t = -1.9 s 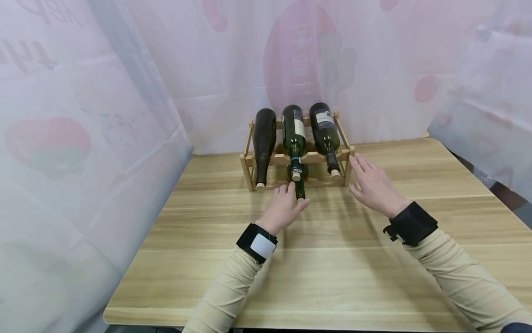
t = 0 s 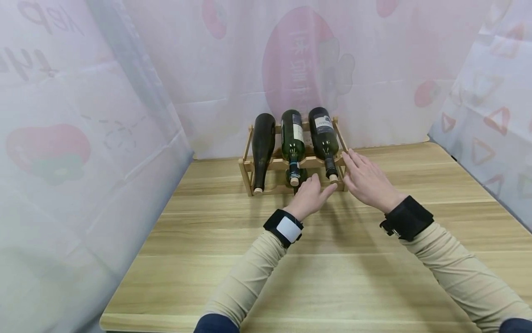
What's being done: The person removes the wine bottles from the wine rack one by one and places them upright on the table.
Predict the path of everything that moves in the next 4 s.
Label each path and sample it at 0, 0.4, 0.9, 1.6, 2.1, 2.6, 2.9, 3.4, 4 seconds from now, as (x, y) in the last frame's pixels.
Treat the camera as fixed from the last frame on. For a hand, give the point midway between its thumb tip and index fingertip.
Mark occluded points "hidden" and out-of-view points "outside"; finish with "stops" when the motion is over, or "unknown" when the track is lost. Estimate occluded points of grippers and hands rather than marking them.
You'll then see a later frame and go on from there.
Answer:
left hand: (318, 179) (321, 171) (327, 172) (330, 169) (330, 167) stops
right hand: (338, 163) (338, 162) (339, 163) (335, 165) (334, 166) (335, 167) (335, 166) (333, 162) (331, 151)

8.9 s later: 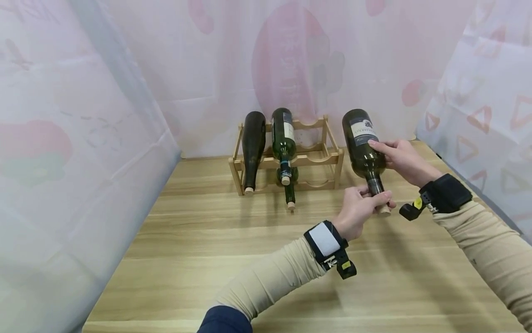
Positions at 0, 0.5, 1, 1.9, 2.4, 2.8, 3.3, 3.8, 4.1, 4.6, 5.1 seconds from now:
dark green wine bottle with grey and white label and black neck: (364, 150) (368, 152) (370, 153) (376, 157) (379, 155) (375, 153) (377, 154) (380, 155) (379, 155) (390, 147) (394, 149)
left hand: (383, 191) (387, 194) (390, 195) (396, 197) (396, 193) (392, 188) (388, 181) (386, 170) (379, 159) (357, 166) (372, 167)
right hand: (361, 147) (365, 148) (368, 149) (376, 148) (384, 147) (381, 163) (375, 166) (374, 163) (371, 154) (378, 141) (389, 132)

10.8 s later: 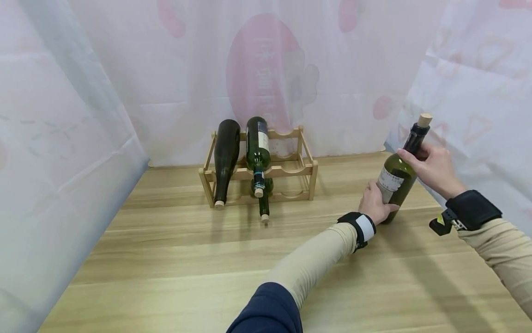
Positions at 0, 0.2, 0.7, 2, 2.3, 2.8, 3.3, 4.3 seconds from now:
left hand: (382, 195) (382, 195) (382, 195) (380, 197) (378, 199) (356, 197) (338, 195) (310, 188)
right hand: (395, 154) (394, 154) (394, 153) (396, 171) (388, 175) (365, 175) (347, 176) (331, 175)

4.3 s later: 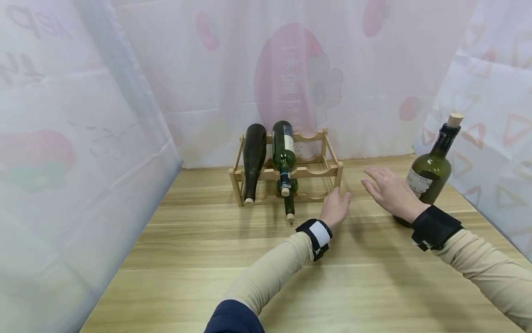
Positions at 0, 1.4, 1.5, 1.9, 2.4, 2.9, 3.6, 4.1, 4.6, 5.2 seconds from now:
left hand: (335, 189) (314, 189) (313, 189) (307, 189) (300, 193) (295, 193) (291, 190) (286, 178) stops
right hand: (356, 175) (345, 177) (345, 176) (344, 176) (342, 177) (341, 178) (340, 180) (338, 180) (326, 178) (305, 166)

